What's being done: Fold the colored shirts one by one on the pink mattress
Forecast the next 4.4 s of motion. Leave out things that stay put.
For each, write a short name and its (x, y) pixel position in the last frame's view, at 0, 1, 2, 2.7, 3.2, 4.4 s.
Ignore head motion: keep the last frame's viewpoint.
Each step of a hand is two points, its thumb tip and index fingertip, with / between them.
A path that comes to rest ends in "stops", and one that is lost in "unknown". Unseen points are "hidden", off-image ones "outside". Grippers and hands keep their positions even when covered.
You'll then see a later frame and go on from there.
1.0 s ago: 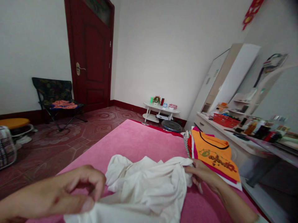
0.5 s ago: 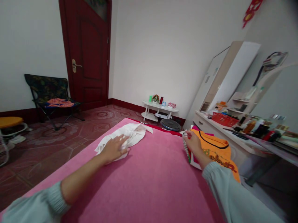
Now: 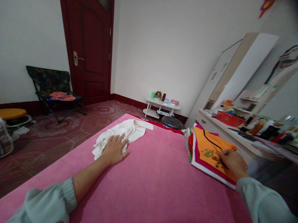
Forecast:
plain white shirt: (122, 133) (120, 139) stops
orange shirt with black trim: (214, 152) (156, 207) outside outside outside (152, 202)
right hand: (217, 152)/(223, 156) (175, 187)/(172, 182) (266, 173)/(269, 172) unknown

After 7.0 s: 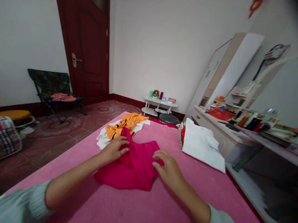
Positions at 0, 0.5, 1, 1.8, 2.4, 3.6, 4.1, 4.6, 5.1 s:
magenta polo shirt: (133, 164) (138, 164) (176, 159) (145, 176) (128, 126) (126, 129) stops
white shirt with blue print: (203, 144) (203, 144) (203, 144) (203, 144) (197, 141) (182, 167) (137, 173) (144, 173) (145, 167)
left hand: (128, 148)/(131, 144) (124, 170)/(127, 154) (102, 121)/(103, 120) (111, 174)/(119, 174) (126, 136)/(125, 132) (170, 193)/(180, 179) (101, 146)/(95, 150) (132, 168)/(135, 158) (135, 137)/(130, 138)
right hand: (156, 167)/(151, 162) (163, 151)/(165, 151) (233, 154)/(238, 152) (179, 162)/(179, 160) (202, 144)/(206, 146) (191, 163)/(193, 160) (190, 166)/(186, 157) (190, 148)/(189, 149) (197, 142)/(195, 139)

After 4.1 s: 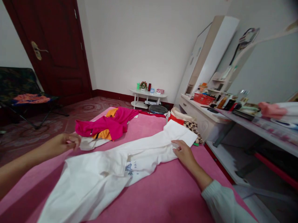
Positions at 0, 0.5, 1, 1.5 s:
white shirt with blue print: (123, 166) (120, 166) (92, 169) (111, 196)
left hand: (78, 146)/(72, 152) (117, 162)/(120, 151) (111, 130)/(106, 133) (97, 186)/(100, 179)
right hand: (175, 149)/(172, 142) (174, 133)/(173, 134) (179, 126)/(177, 124) (179, 168)/(176, 149)

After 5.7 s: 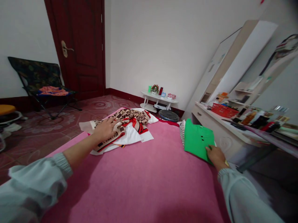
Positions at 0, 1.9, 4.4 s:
beige, brown and red patterned shirt: (123, 122) (117, 136) (117, 136)
green polo shirt: (199, 140) outside (138, 155)
left hand: (116, 129)/(120, 121) (97, 200)/(105, 181) (108, 150)/(111, 145)
right hand: (206, 146)/(207, 146) outside/(243, 215) unknown

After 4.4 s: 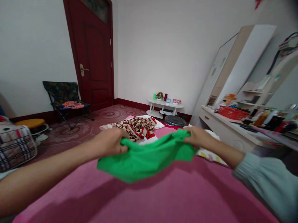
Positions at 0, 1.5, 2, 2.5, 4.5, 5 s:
green polo shirt: (147, 156) (137, 125) stops
white shirt with yellow lettering: (210, 154) (175, 189) (164, 196) (144, 192) (168, 198) (139, 125)
left hand: (123, 150)/(125, 147) (153, 153)/(155, 142) unknown

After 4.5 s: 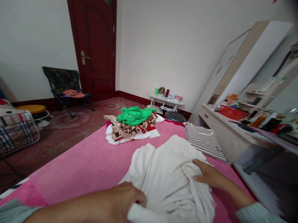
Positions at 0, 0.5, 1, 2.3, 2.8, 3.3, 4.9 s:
white shirt with yellow lettering: (168, 180) (142, 116) (130, 121) stops
black-and-white striped shirt: (204, 141) (204, 141) hidden (168, 169) (173, 171) (170, 166) (162, 161)

